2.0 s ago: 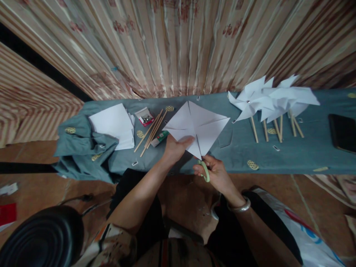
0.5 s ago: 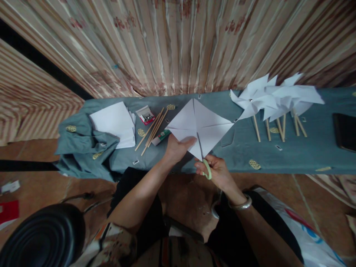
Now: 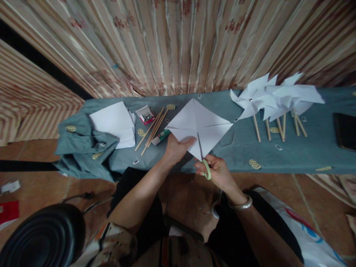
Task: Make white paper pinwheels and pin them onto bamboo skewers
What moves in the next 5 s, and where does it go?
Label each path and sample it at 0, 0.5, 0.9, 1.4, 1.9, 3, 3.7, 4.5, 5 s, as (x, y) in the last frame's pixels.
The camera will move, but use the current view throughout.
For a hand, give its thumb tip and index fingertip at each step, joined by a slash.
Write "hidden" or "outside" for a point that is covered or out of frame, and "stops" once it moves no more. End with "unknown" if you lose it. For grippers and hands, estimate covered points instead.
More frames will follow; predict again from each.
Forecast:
white paper square with diagonal cuts: (197, 128) (187, 121) (182, 124) (193, 135) (202, 141) (196, 141) stops
green-handled scissors: (203, 159) (204, 161) (225, 150) (233, 141) stops
green and white glue stick: (161, 137) (161, 137) (161, 137) (161, 137) (161, 137) (161, 137) (161, 137) (165, 134) (194, 147)
left hand: (198, 136)/(191, 133) (188, 130)/(182, 121) (183, 132)/(175, 121) (192, 143)/(186, 136) (200, 154)/(196, 146) (197, 162)/(200, 159) (196, 159)/(197, 159) (162, 140)/(163, 131) (189, 152)/(189, 143)
right hand: (193, 165)/(198, 166) (196, 169)/(197, 160) (219, 155)/(229, 148) (232, 147)/(242, 138) (227, 145)/(227, 136) (208, 151)/(204, 140) (210, 151)/(204, 141) (209, 151)/(203, 142) (200, 150)/(197, 143)

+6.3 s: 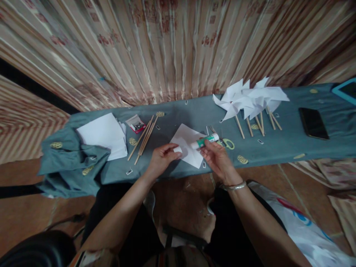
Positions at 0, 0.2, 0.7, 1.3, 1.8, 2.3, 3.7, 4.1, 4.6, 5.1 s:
green and white glue stick: (205, 141) (209, 140) (208, 141) (207, 140) (203, 135) (211, 133) (199, 137) (198, 138) (196, 137) (195, 137)
white glue stick cap: (177, 150) (167, 146) (158, 144) stops
left hand: (182, 154)/(179, 147) (171, 149)/(171, 142) (156, 147)/(163, 139) (164, 147)/(167, 137) (193, 157)/(194, 147) (191, 162)/(193, 149) (193, 166)/(194, 151) stops
right hand: (205, 141)/(205, 143) (208, 138)/(209, 141) (209, 137)/(208, 141) (208, 136)/(207, 140) (205, 130)/(203, 135) (208, 130)/(209, 134) (194, 141)/(196, 137) (193, 142)/(195, 139) (190, 142)/(195, 140) (189, 142)/(194, 139)

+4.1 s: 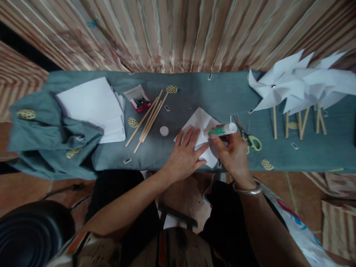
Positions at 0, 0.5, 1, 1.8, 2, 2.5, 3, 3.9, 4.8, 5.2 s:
green and white glue stick: (221, 131) (218, 129) (217, 128) (214, 129) (213, 129) (213, 130) (214, 132) (217, 132) (216, 128) (214, 128)
right hand: (212, 135)/(214, 131) (208, 134)/(213, 131) (207, 134)/(212, 131) (205, 135)/(209, 131) (204, 135)/(209, 132) (204, 137)/(208, 132) (205, 138)/(209, 132) (208, 138)/(212, 132) (206, 134)/(210, 130) (205, 134)/(209, 131)

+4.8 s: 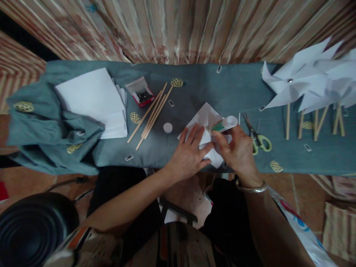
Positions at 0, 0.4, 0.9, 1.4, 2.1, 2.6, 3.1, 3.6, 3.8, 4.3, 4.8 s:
green and white glue stick: (224, 125) (222, 125) (255, 123) (250, 131) (225, 138) (224, 140) (221, 141) (217, 142) (217, 142) (213, 144) (204, 143)
white glue stick cap: (168, 128) (168, 128) (168, 128) (178, 132) (198, 140) (199, 141) (198, 141) (199, 143) (198, 143) (196, 145) (187, 146)
left hand: (209, 162)/(213, 144) (209, 162)/(212, 144) (208, 162)/(215, 142) (174, 134)/(177, 119) (203, 149)/(201, 134) (205, 151)/(201, 135) (204, 149)/(202, 136) (203, 151)/(201, 138) (203, 151)/(201, 139) (201, 152)/(200, 141) (197, 149)/(197, 138)
right hand: (213, 132)/(217, 128) (211, 132)/(216, 128) (254, 122)/(242, 125) (259, 128)/(249, 131) (234, 138)/(231, 139) (232, 141)/(229, 139) (230, 144)/(227, 141) (225, 146)/(221, 143) (223, 146)/(221, 143) (219, 147)/(216, 145) (211, 147)/(208, 143)

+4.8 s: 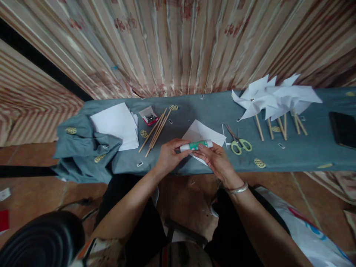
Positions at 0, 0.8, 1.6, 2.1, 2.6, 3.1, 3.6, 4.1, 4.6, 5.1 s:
green and white glue stick: (196, 146) (171, 136) stops
white glue stick cap: (184, 148) hidden (160, 141) stops
left hand: (192, 150)/(191, 143) (176, 146)/(176, 135) (202, 161)/(201, 157) (201, 158)/(201, 156) (201, 157)/(201, 156) (201, 157)/(203, 153) (199, 155)/(203, 153) stops
right hand: (199, 145)/(199, 145) (218, 149)/(214, 145) (217, 156)/(208, 147) (214, 158)/(208, 150) (208, 153)/(207, 153) (205, 148)/(205, 149) (205, 148)/(205, 148) (204, 148)/(204, 147) (204, 148)/(203, 147) (205, 150)/(199, 141)

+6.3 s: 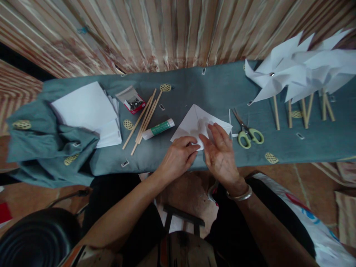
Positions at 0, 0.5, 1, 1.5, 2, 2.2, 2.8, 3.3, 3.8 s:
right hand: (206, 146)/(197, 136) (206, 148)/(196, 134) (219, 138)/(214, 122) (226, 131)/(226, 119) (228, 136)/(227, 124) (215, 145)/(203, 134) (208, 147)/(194, 136) (207, 145)/(194, 135) (220, 134)/(219, 119)

